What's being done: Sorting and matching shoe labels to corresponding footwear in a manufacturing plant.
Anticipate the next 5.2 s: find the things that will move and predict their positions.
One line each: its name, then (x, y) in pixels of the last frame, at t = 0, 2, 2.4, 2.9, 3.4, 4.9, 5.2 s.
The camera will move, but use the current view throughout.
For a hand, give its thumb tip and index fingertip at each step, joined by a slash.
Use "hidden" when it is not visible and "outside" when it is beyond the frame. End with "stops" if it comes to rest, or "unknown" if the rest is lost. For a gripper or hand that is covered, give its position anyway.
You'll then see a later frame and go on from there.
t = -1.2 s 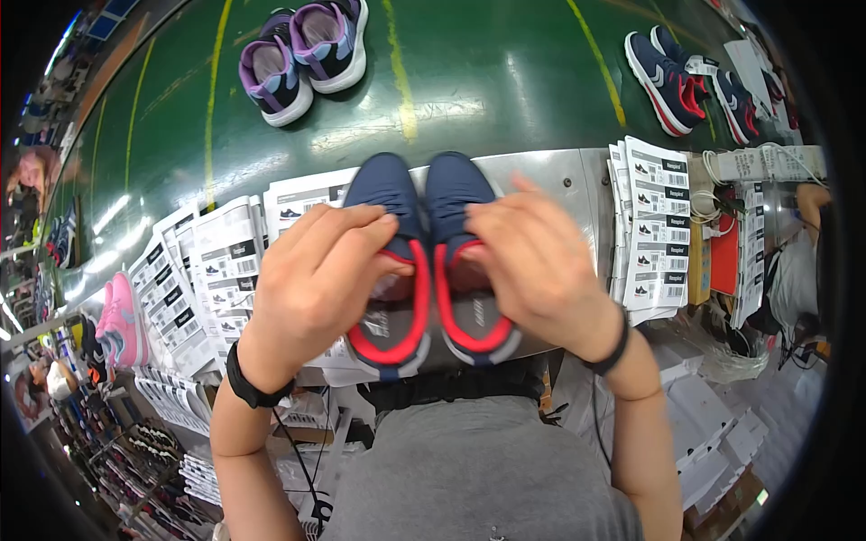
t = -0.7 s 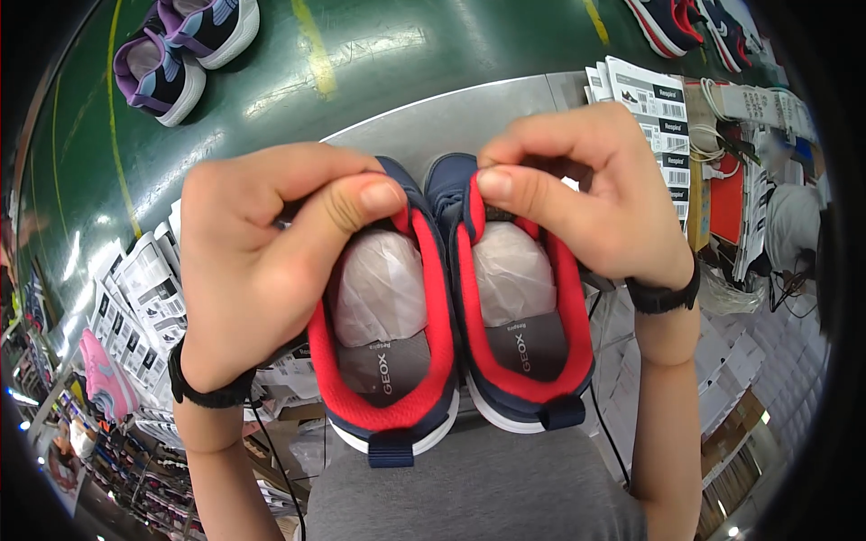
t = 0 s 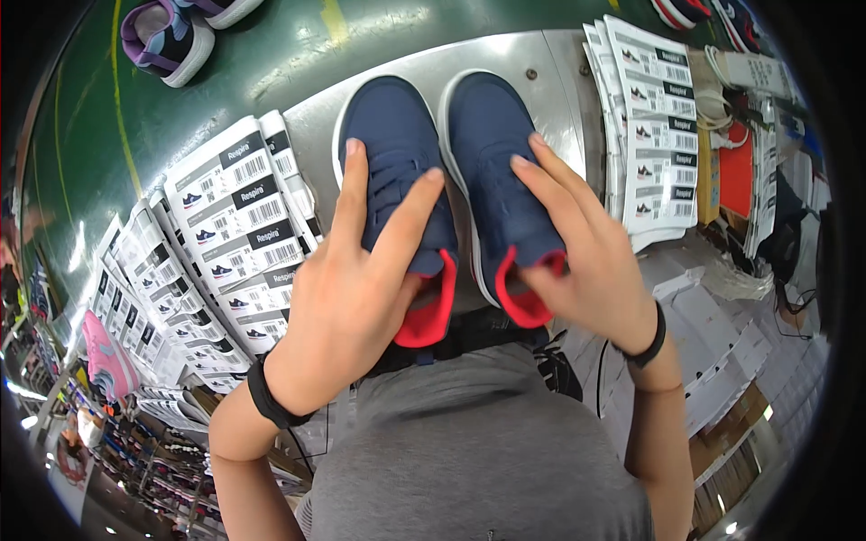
navy and red sneaker, left shoe: (392, 203) outside stops
navy and red sneaker, right shoe: (501, 189) outside stops
black and purple sneaker, left shoe: (165, 38) (165, 38) (165, 38) (165, 38) (165, 38) (165, 38) (408, 212)
black and purple sneaker, right shoe: (227, 9) (227, 9) (227, 9) (227, 9) (227, 9) (227, 9) (521, 170)
bundle of navy shoe label sheets: (246, 230) (156, 275) (139, 195) (194, 229) (192, 228) (227, 256) (227, 256)
single shoe label sticker: hidden (120, 266) (50, 132) outside outside stops
left hand: (392, 260)/(433, 191) (165, 335)/(144, 308) (167, 316)/(148, 282) (183, 328)/(163, 262) (230, 348)/(183, 278) (375, 306)/(335, 232) (357, 266)/(353, 207)
right hand: (540, 238)/(532, 161) (154, 239)/(183, 226) unknown

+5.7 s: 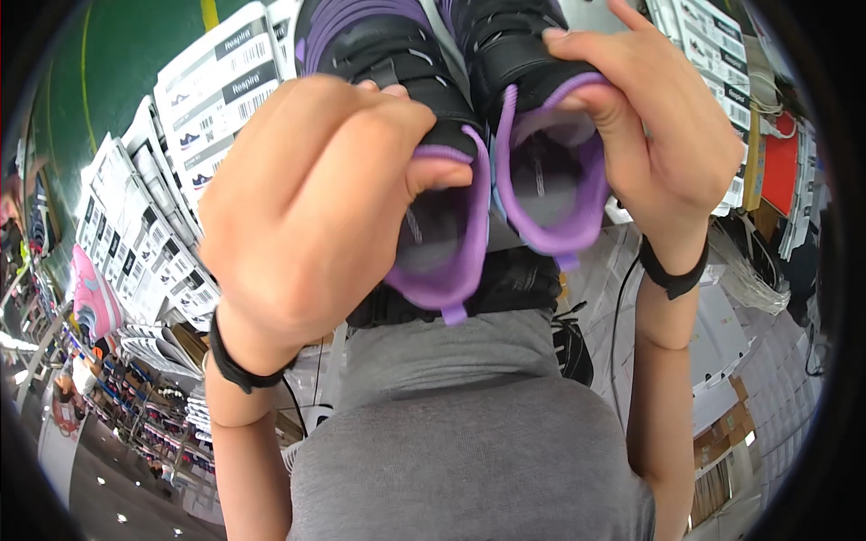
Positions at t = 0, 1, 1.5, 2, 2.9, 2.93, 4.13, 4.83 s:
black and purple sneaker, left shoe: (413, 142) outside (379, 330) hidden (496, 74) (528, 64) hidden (421, 244)
black and purple sneaker, right shoe: (539, 115) (526, 100) (613, 175) (695, 29) (662, 93) (638, 87) hidden (588, 222)
left hand: (413, 146)/(406, 98) (432, 197)/(427, 131) (319, 229)/(307, 49) outside (380, 168)/(358, 97) (380, 171)/(363, 100) (596, 490)/(589, 483) (568, 474)/(559, 468)
right hand: (536, 89)/(542, 20) (563, 165)/(553, 102) (687, 178)/(659, 28) (658, 193)/(634, 102) (695, 144)/(678, 91) (664, 148)/(654, 93) (512, 396)/(501, 380) (509, 345)/(499, 335)

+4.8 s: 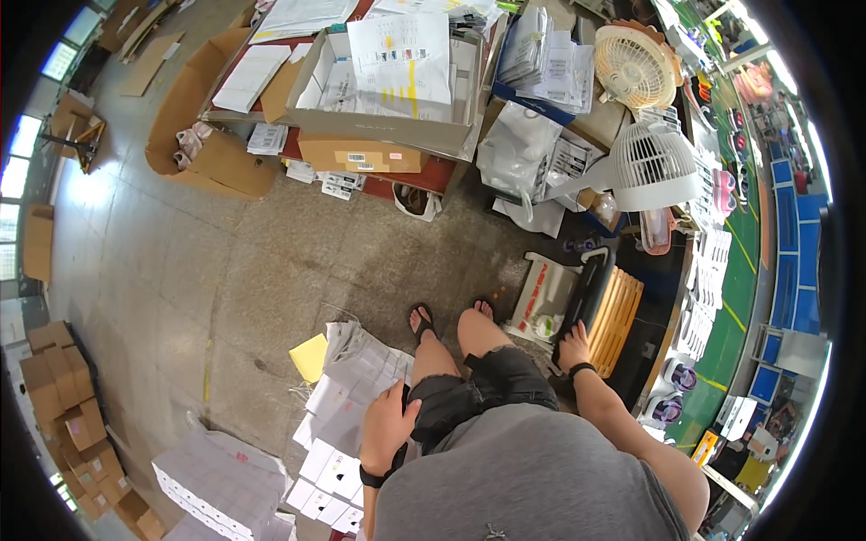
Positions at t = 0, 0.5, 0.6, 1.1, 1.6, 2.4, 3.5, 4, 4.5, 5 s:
white plastic bag of labels: (518, 143) (518, 143) (518, 143) (518, 143) (518, 143) (513, 154) (514, 229) (507, 230) (507, 230) hidden
white plastic bag of labels: hidden hidden hidden (505, 156) (505, 156) (505, 156) (505, 156) (505, 156) (502, 155) (535, 226)
left hand: (418, 401)/(403, 379) (486, 256)/(484, 246) (498, 227)/(499, 218) (509, 174)/(510, 173) (510, 175)/(513, 172) (481, 172)/(487, 183) (493, 211)/(480, 209) (486, 180)/(482, 171) (478, 203)/(476, 205) (491, 223)/(498, 219)
right hand: (561, 352)/(563, 346) (535, 262)/(534, 265) (532, 234)/(532, 236) (532, 200)/(536, 196) (534, 181)/(544, 176) (534, 154)/(535, 153) (549, 232)/(545, 243) (530, 236)/(537, 235) (534, 139)/(530, 134) (577, 223)/(582, 210)

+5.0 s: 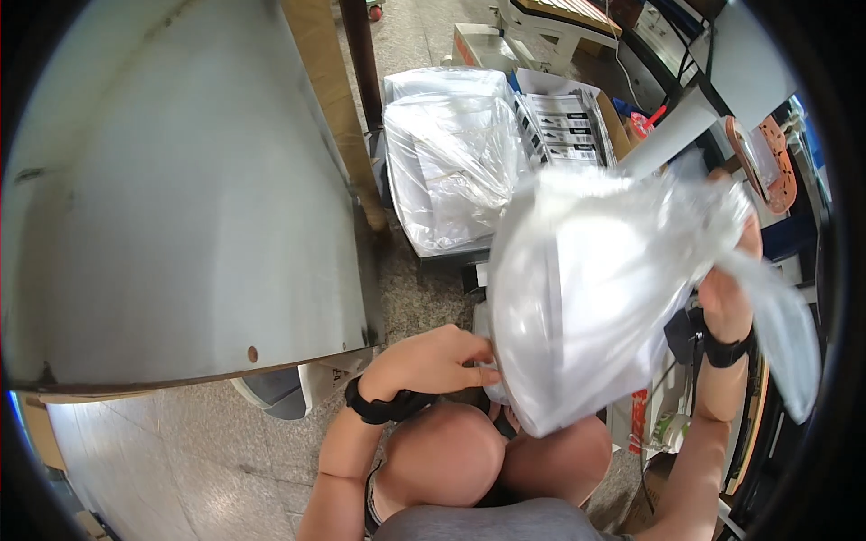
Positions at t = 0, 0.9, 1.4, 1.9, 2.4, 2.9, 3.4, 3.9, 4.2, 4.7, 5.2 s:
white plastic bag of labels: (453, 169) (506, 133) (602, 294) (541, 366) (538, 400) stops
white plastic bag of labels: (447, 81) (447, 81) (447, 81) (447, 81) (494, 147) (582, 263) (614, 364) (577, 359) (563, 366) (592, 384) (556, 349)
left hand: (494, 353)/(504, 326) (512, 109)/(515, 116) (687, 338)/(684, 344) (524, 216)/(526, 203) (463, 91)/(459, 94) (557, 108)/(545, 118) (508, 272)/(540, 301) (493, 336)/(508, 291) (484, 363)/(494, 298) (523, 357)/(516, 305) (458, 251)/(451, 240)
right hand: (714, 237)/(702, 196) (565, 288)/(596, 219) (702, 306)/(714, 269) (594, 345)/(586, 327) (622, 331)/(623, 319) (601, 270)/(586, 250) (693, 389)/(672, 357) (630, 446)/(622, 438) (633, 459)/(630, 457) (721, 392)/(726, 365) (627, 354)/(630, 334)

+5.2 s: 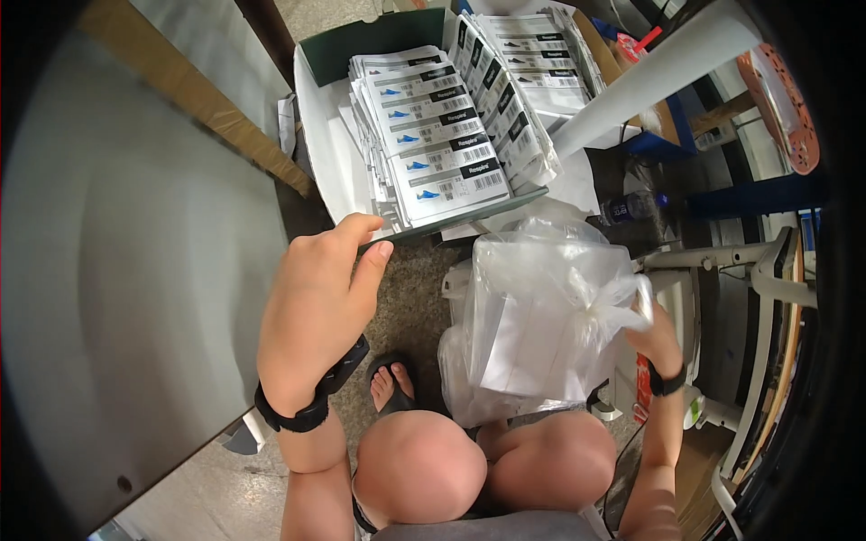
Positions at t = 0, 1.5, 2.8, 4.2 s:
bundle of blue shoe label sheets: (430, 135) (422, 97) (455, 68) (503, 111)
bundle of purple shoe label sheets: hidden hidden (411, 103) (481, 114)
left hand: (388, 243)/(381, 225) (393, 111)/(396, 93) (398, 64)/(395, 74) (435, 49)/(454, 65)
right hand: (632, 325)/(635, 302) (411, 156)/(400, 90) (400, 114)/(465, 123) (457, 91)/(480, 91)

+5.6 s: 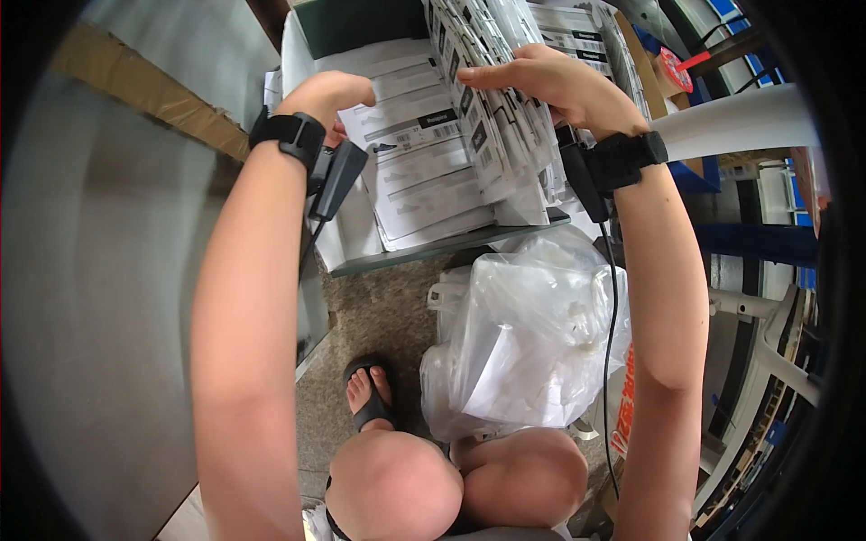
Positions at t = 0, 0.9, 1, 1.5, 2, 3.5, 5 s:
bundle of blue shoe label sheets: (525, 115) (551, 118) (547, 118) (553, 131) (547, 138) hidden hidden
bundle of purple shoe label sheets: (498, 115) (525, 128) (500, 110) (499, 118) (491, 122) (432, 206) (425, 297)
left hand: (371, 110)/(344, 107) (486, 52)/(473, 67) (403, 77)/(409, 77) (395, 84)/(386, 87) (457, 68)/(433, 83) (413, 261)/(413, 198) (358, 244)/(371, 245)
right hand: (463, 76)/(503, 88) (505, 63)/(528, 96) (500, 71)/(523, 97) (500, 84)/(493, 83) (480, 85)/(485, 68) (540, 393)/(579, 352) (526, 338)/(514, 309)

